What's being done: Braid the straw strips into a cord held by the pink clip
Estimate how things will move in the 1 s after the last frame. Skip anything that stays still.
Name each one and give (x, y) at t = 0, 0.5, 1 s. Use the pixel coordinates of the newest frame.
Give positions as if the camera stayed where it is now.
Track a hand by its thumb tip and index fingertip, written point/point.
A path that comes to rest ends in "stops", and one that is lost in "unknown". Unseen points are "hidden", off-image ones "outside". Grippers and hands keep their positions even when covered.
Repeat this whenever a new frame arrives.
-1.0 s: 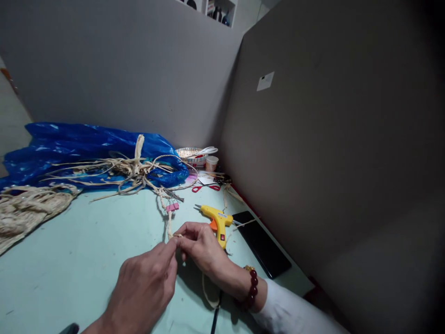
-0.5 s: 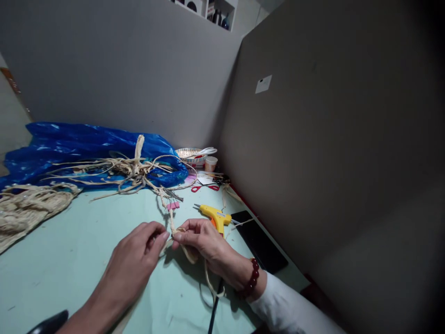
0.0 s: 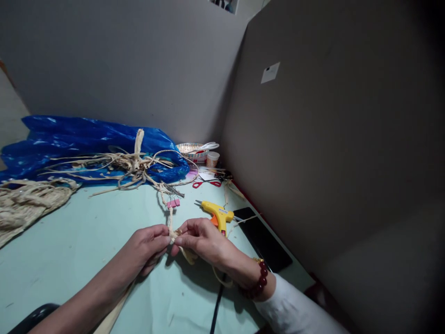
left hand: (177, 233)/(174, 249) (176, 239)/(161, 251) (176, 235)/(165, 248)
right hand: (171, 241)/(177, 242) (176, 238)/(181, 250) (171, 268)/(171, 268)

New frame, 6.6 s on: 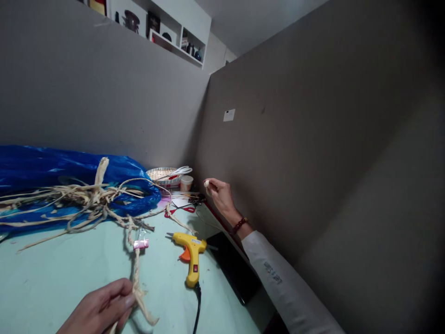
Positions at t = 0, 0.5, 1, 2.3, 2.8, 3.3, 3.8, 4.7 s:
single straw strip: (207, 185) (188, 209) (191, 206) (147, 239) (146, 252) (140, 300) (140, 285) (139, 284)
right hand: (208, 184)/(203, 185) (188, 206)/(186, 216) (195, 205)/(193, 208) (150, 245)/(143, 259) (143, 269)/(142, 281) (141, 283)/(137, 314) (138, 293)/(164, 299) (143, 292)/(139, 286)

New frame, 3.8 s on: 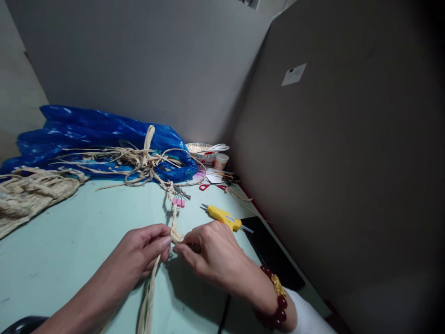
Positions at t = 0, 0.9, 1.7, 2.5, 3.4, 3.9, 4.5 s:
left hand: (179, 237)/(175, 245) (176, 241)/(170, 257) (176, 241)/(162, 258) (181, 244)/(169, 262) (179, 245)/(172, 256) (173, 243)/(167, 261) (166, 245)/(162, 266)
right hand: (178, 247)/(201, 261) (181, 248)/(178, 241) (170, 246)/(174, 243) (175, 259)/(171, 261) (179, 247)/(177, 253) (177, 244)/(178, 245) (180, 259)/(179, 253)

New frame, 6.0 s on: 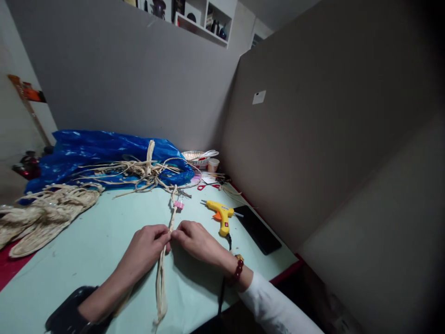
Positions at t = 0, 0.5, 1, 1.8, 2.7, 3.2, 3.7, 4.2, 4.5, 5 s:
left hand: (172, 233)/(170, 249) (170, 231)/(173, 239) (173, 233)/(172, 243) (180, 240)/(183, 239) (181, 233)/(168, 242) (178, 233)/(169, 242) (179, 235)/(172, 244) (178, 235)/(175, 238) (175, 233)/(173, 235) (173, 233)/(170, 237)
right hand: (176, 233)/(180, 242) (176, 231)/(178, 239) (177, 233)/(178, 234) (178, 231)/(183, 231) (184, 234)/(183, 236) (179, 240)/(182, 244) (178, 258)/(169, 255) (165, 236)/(173, 248) (168, 234)/(174, 245) (177, 229)/(179, 240)

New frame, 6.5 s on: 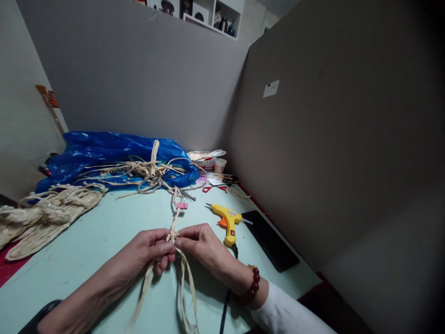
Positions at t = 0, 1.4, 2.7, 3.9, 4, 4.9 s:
left hand: (181, 243)/(178, 249) (181, 246)/(170, 259) (179, 248)/(176, 265) (173, 243)/(171, 260) (178, 242)/(176, 253) (182, 243)/(176, 255)
right hand: (174, 243)/(168, 254) (179, 280)/(175, 265) (179, 248)/(184, 264) (181, 247)/(181, 263) (182, 245)/(181, 263) (185, 251)/(184, 261)

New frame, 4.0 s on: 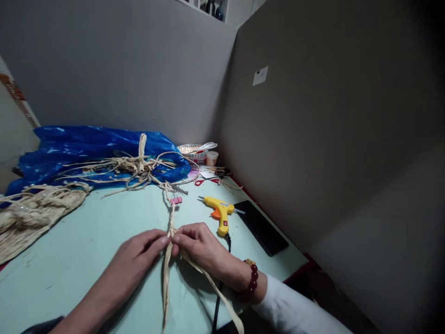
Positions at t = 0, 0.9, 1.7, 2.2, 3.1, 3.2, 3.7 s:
braided straw cord: (171, 232) (171, 234) (170, 234) (163, 236) (171, 233) stops
left hand: (170, 236)/(168, 247) (174, 237)/(168, 249) (174, 244)/(166, 256) (173, 239)/(164, 252) (175, 248)/(163, 268) (176, 247)/(162, 271) (176, 263)/(179, 271)
right hand: (173, 239)/(173, 256) (177, 244)/(177, 254) (168, 266)/(165, 268) (176, 246)/(172, 246) (176, 242)/(187, 256) stops

